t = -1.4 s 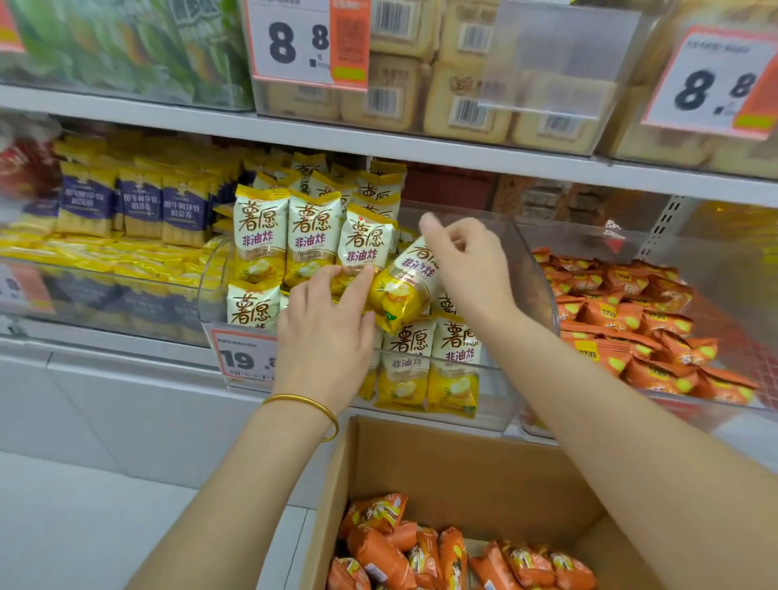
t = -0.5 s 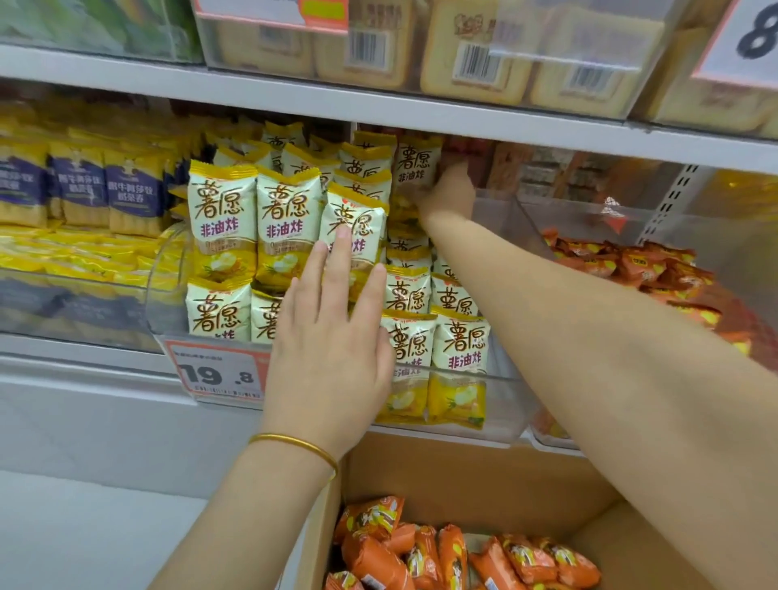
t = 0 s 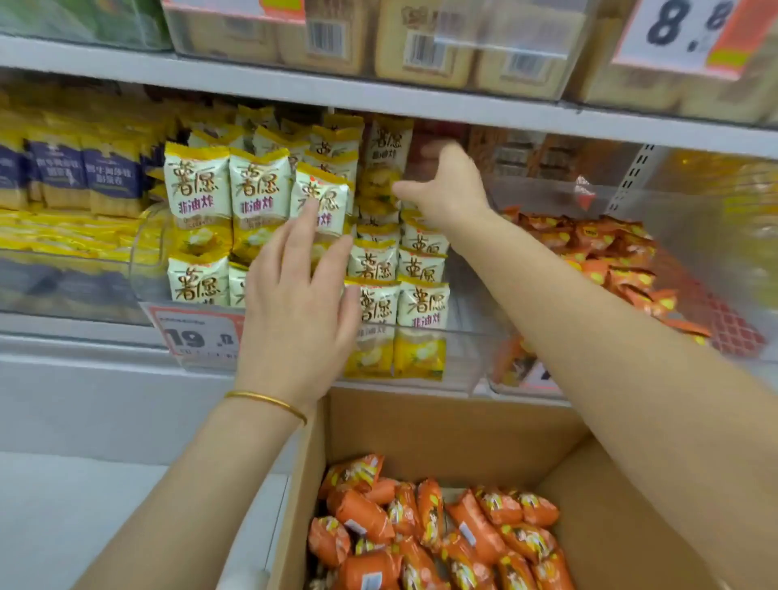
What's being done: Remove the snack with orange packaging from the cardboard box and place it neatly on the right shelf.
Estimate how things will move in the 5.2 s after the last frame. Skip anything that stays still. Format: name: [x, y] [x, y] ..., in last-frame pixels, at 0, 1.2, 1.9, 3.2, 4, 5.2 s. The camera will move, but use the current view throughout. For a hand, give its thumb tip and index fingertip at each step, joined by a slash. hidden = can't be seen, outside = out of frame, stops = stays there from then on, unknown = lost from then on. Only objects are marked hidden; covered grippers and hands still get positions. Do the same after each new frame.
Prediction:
yellow and white snack packet: hidden outside outside [476, 504] [474, 467] [375, 190]
yellow and white snack packet: hidden outside outside [543, 562] [552, 532] [384, 199]
left hand: [348, 280]/[341, 243] outside/[502, 578] outside/[470, 564] [538, 550]/[470, 493] [487, 508]/[461, 443] [338, 288]/[331, 248]
right hand: [389, 179]/[424, 151] outside outside [550, 516]/[531, 505] [588, 551]/[539, 462] [381, 195]/[383, 175]

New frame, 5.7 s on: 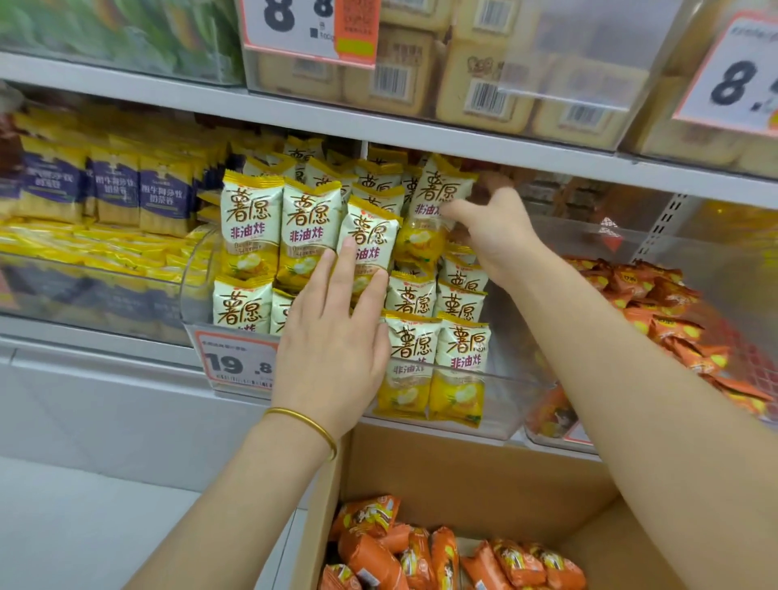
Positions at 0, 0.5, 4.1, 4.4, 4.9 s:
yellow and white snack packet: [419, 209] [436, 173] stops
yellow and white snack packet: [433, 213] [421, 227] hidden [426, 215] [426, 215]
yellow and white snack packet: hidden hidden [390, 565] [422, 547] [485, 453]
yellow and white snack packet: hidden hidden outside outside [648, 578]
left hand: [377, 317]/[371, 273] [376, 320]/[371, 275] outside/[377, 507] [450, 564]/[431, 472] [521, 430]/[494, 392]
right hand: [433, 206]/[453, 186] [406, 240]/[433, 215] outside outside/[506, 542] [655, 545]/[527, 429]

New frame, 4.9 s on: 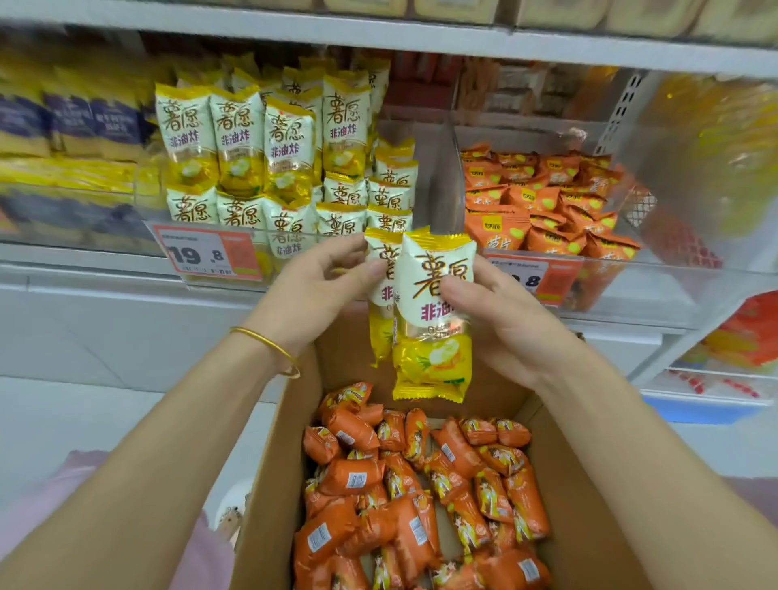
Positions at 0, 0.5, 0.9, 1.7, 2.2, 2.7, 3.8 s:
yellow and white snack packet: [383, 294] [324, 174] [321, 148] [336, 150] stops
yellow and white snack packet: [434, 316] [335, 163] [343, 174] [416, 122] [397, 105] [391, 95] [398, 104]
left hand: [395, 263]/[388, 247] [309, 215]/[307, 180] [300, 215]/[308, 181] [345, 207]/[340, 180] [348, 209]/[337, 177] [349, 209]/[340, 176] [426, 303]/[437, 284]
right hand: [434, 292]/[402, 265] [325, 149]/[329, 128] [333, 161]/[334, 146] [405, 96]/[444, 82] [389, 119]/[436, 102] [404, 115]/[413, 106] [511, 323]/[488, 288]

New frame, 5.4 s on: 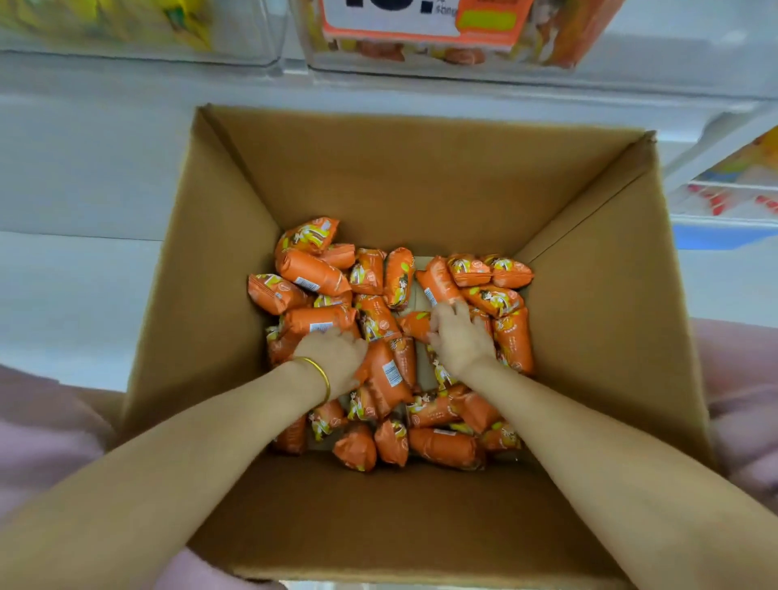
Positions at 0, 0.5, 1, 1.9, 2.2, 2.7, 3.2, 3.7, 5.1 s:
orange snack packet: hidden hidden [454, 300] [447, 201] [452, 169] [465, 164] [542, 153] hidden outside
orange snack packet: [419, 326] [449, 302] [581, 195] [575, 125] [582, 137] [593, 158] [679, 168] hidden outside

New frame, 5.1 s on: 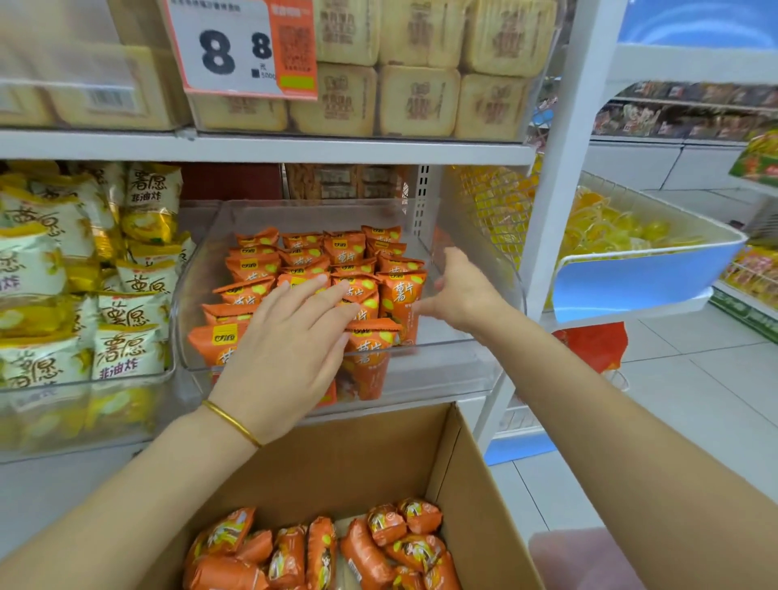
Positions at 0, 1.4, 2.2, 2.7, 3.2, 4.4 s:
orange snack packet: [387, 524] [377, 534] [266, 548] [280, 562] [309, 498] [433, 281]
orange snack packet: [421, 516] [412, 514] [333, 552] [362, 524] [368, 513] [445, 275]
right hand: [410, 308]/[437, 261] [369, 563]/[382, 515] [273, 589]/[296, 528] [343, 540]/[342, 486] [353, 561]/[352, 453] [426, 227]/[456, 234]

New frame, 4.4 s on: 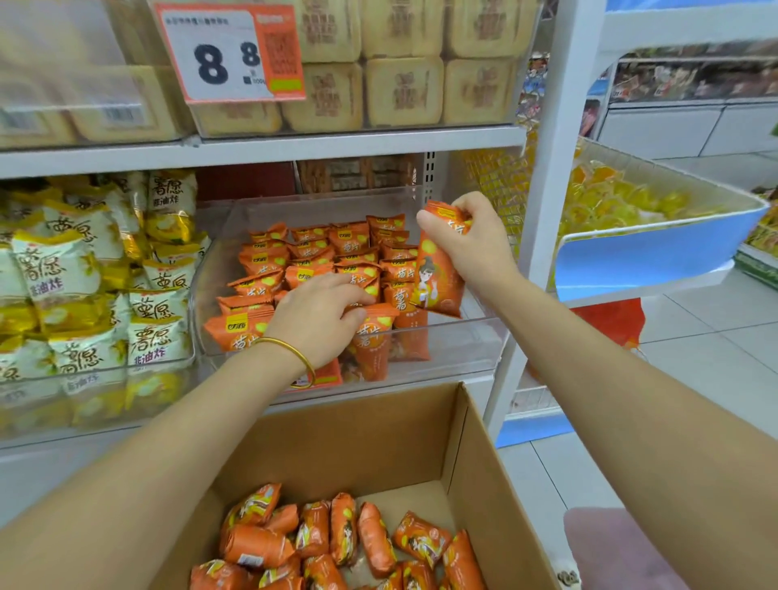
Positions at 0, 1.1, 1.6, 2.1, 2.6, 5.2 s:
orange snack packet: [428, 265] [408, 323] [410, 308] [405, 290] stops
orange snack packet: [442, 259] [425, 320] [427, 311] [415, 337] [417, 331] [417, 331]
orange snack packet: [422, 538] [422, 538] [422, 538] [422, 538] [422, 538] [368, 505]
left hand: [363, 297]/[376, 287] [378, 274]/[381, 259] [400, 279]/[397, 271] [405, 267]/[401, 280] [404, 291]/[397, 269] [331, 500]/[311, 511]
right hand: [419, 214]/[449, 219] [412, 317]/[421, 284] [419, 299]/[422, 277] [397, 304]/[409, 310] [436, 214]/[408, 249] [368, 537]/[383, 490]

